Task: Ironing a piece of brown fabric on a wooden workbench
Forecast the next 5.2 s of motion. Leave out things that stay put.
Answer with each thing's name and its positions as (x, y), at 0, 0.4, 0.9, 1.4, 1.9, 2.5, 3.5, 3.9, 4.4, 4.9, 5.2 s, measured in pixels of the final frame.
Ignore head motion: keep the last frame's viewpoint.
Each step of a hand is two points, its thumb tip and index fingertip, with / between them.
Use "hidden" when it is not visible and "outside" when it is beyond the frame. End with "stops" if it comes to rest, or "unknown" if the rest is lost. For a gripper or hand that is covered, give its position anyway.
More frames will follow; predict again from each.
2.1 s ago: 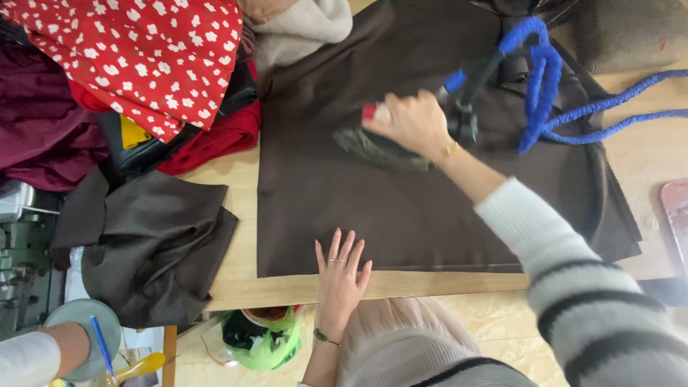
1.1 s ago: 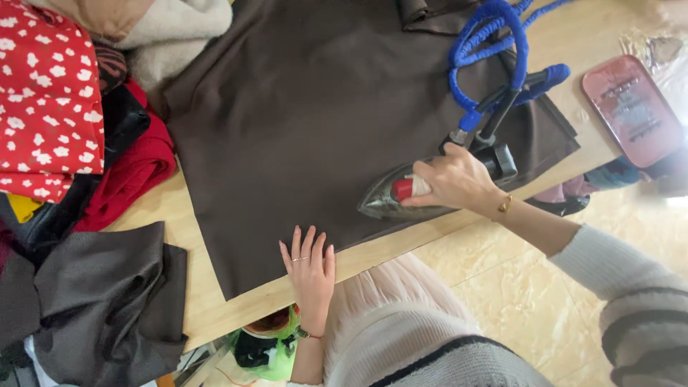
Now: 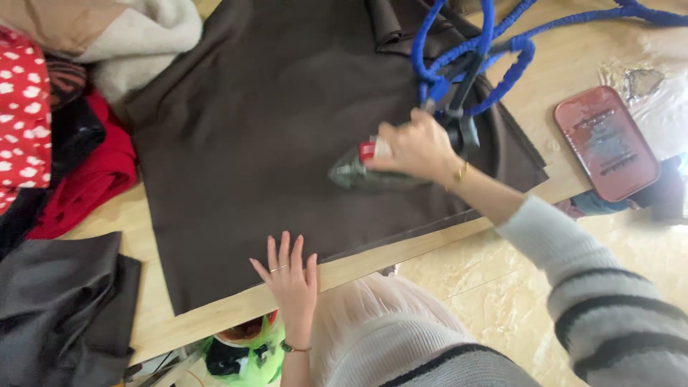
steam iron with red handle and blue hose: (400, 159) (432, 176) (402, 90) (460, 182) (465, 185) (431, 132) (611, 149) (639, 140) stops
large brown fabric piece: (306, 140) (306, 140) (306, 140) (306, 140) (306, 140) (306, 140) (306, 140) (306, 140) (327, 146) (321, 170) (333, 180)
left hand: (313, 254)/(301, 239) (353, 231)/(329, 212) (354, 230)/(329, 215) (357, 228)/(330, 216) (357, 229)/(331, 216) (352, 231)/(329, 220) (349, 234)/(329, 223) (347, 235)/(326, 224) (179, 273)/(164, 286) (174, 315)/(170, 331) (255, 290)/(226, 287)
right hand: (365, 163)/(392, 142) (403, 190)/(433, 162) (369, 78)/(402, 61) (439, 202)/(462, 173) (447, 210)/(470, 183) (405, 139)/(434, 116) (595, 134)/(612, 110) (630, 131)/(666, 86) (527, 174)/(544, 161) (524, 181)/(537, 187) (518, 180)/(527, 160)

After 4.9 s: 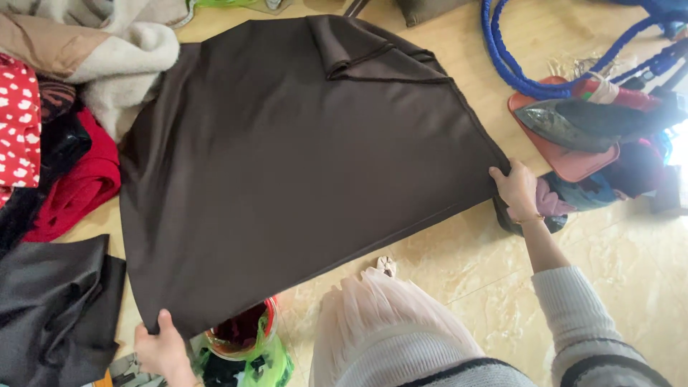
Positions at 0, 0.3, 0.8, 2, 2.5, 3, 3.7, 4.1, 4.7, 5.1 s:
steam iron with red handle and blue hose: (598, 118) (598, 118) (598, 118) (598, 118) (598, 118) (598, 118) (579, 121) (462, 169) (435, 100) (447, 146)
large brown fabric piece: (296, 167) (298, 168) (304, 152) (305, 151) (299, 164) (300, 133) stops
left hand: (161, 312)/(157, 329) (226, 272)/(198, 270) (384, 184)/(364, 163) (388, 184)/(366, 160) (428, 177)/(406, 151) (427, 178)/(404, 154) (432, 231)/(434, 207) (414, 234)/(413, 212) (410, 224)/(409, 205) (404, 194)/(394, 163)
right hand: (492, 167)/(506, 172) (480, 163)/(486, 143) (391, 66)/(377, 61) (376, 6)/(374, 4) (368, 14)/(375, 13) (392, 112)/(383, 88) (574, 109)/(593, 90) (449, 140)/(468, 120) (425, 49)/(445, 59) (438, 101)/(460, 106)

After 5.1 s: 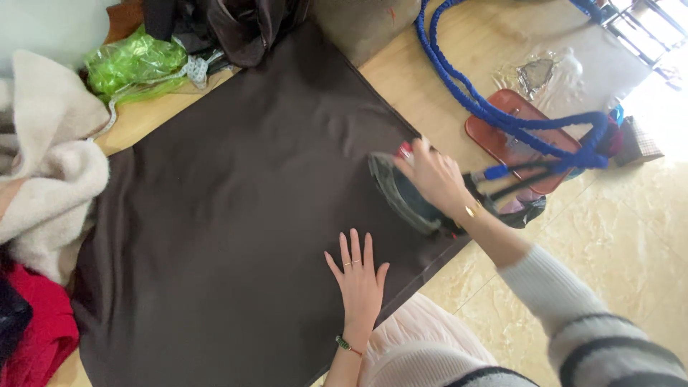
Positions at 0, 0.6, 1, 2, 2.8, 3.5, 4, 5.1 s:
steam iron with red handle and blue hose: (417, 193) (391, 132) (387, 113) (339, 138) (358, 127) (401, 169) (437, 200) (386, 193)
left hand: (387, 261)/(369, 233) (400, 265)/(399, 242) (403, 264)/(402, 238) (386, 255)/(360, 232) (385, 254)/(360, 232) (385, 253)/(361, 231) (370, 258)/(354, 240) (403, 282)/(396, 263)
right hand: (396, 159)/(420, 158) (369, 98)/(390, 100) (363, 76)/(381, 82) (314, 108)/(336, 105) (338, 86)/(360, 85) (382, 153)/(405, 143) (407, 230)/(394, 199) (359, 199)/(366, 170)

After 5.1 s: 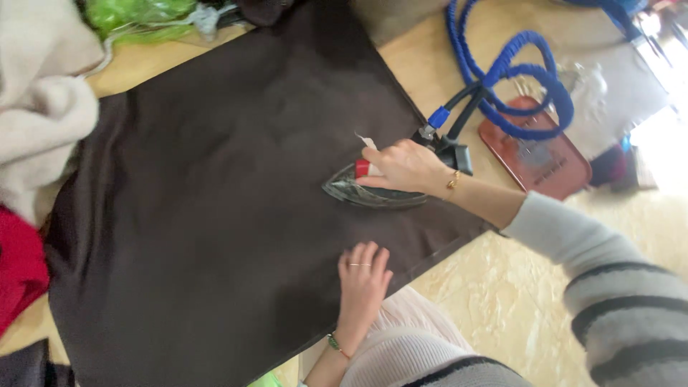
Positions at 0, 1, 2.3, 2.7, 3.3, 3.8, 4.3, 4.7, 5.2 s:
steam iron with red handle and blue hose: (392, 180) (296, 134) (267, 137) (292, 217) (218, 137) (241, 168) (288, 191) (258, 108) (297, 158)
left hand: (389, 273)/(386, 253) (361, 253)/(336, 224) (213, 251)/(178, 244) (265, 272)/(226, 260) (269, 272)/(230, 259) (266, 272)/(231, 261) (330, 265)/(296, 244) (331, 262)/(298, 242) (325, 262)/(310, 251)
right hand: (360, 183)/(371, 153) (249, 120)/(275, 102) (218, 110)/(247, 98) (258, 217)/(275, 189) (160, 115)/(191, 97) (193, 151)/(218, 133) (253, 189)/(272, 166) (205, 90)/(229, 67) (255, 154)/(272, 132)

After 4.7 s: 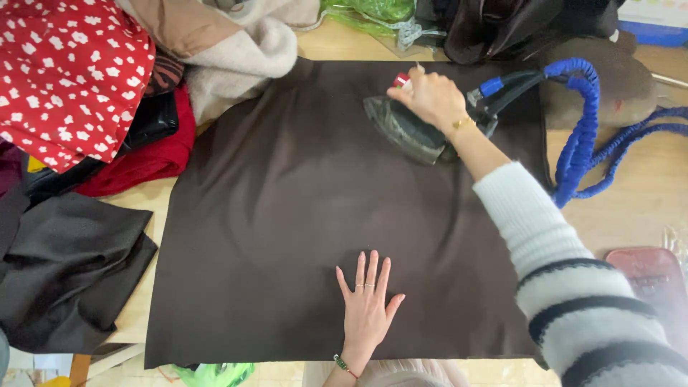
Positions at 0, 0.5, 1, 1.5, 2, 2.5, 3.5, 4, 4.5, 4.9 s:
steam iron with red handle and blue hose: (417, 127) (431, 188) (481, 266) (482, 134) (478, 168) (402, 251) (344, 145) (361, 124) (400, 256) (425, 220)
left hand: (405, 293)/(388, 259) (401, 292)/(394, 273) (415, 297)/(411, 281) (430, 304)/(418, 268) (430, 305)/(426, 290) (366, 300)/(366, 297) (341, 294)/(332, 279) stops
right hand: (388, 91)/(415, 82) (400, 166)/(423, 155) (450, 267)/(471, 239) (459, 100)/(480, 92) (449, 151)/(468, 141) (379, 243)/(382, 242) (313, 106)/(340, 109) (333, 81)/(359, 83) (368, 251)/(388, 225) (399, 206)/(417, 200)

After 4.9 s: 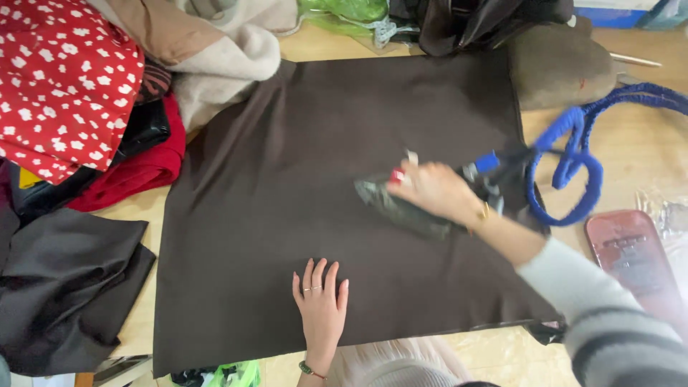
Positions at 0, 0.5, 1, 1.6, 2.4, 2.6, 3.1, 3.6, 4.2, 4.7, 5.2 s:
steam iron with red handle and blue hose: (417, 202) (423, 164) (502, 290) (523, 211) (515, 202) (503, 195) (539, 288) (551, 309) (532, 320) (474, 328) (466, 315)
left hand: (345, 279)/(336, 266) (344, 279)/(332, 262) (400, 278)/(384, 247) (415, 279)/(400, 248) (458, 304)/(448, 269) (495, 339)/(497, 307) (494, 376)/(504, 366) outside outside outside outside
right hand: (391, 191)/(408, 184) (391, 150)/(408, 124) (460, 309)/(487, 284) (488, 219)/(516, 198) (477, 205)/(504, 186) (465, 194)/(491, 173) (497, 299)/(523, 278) (514, 312)/(539, 289) (492, 322)/(512, 294) (427, 337)/(448, 308) (425, 332)/(444, 299)

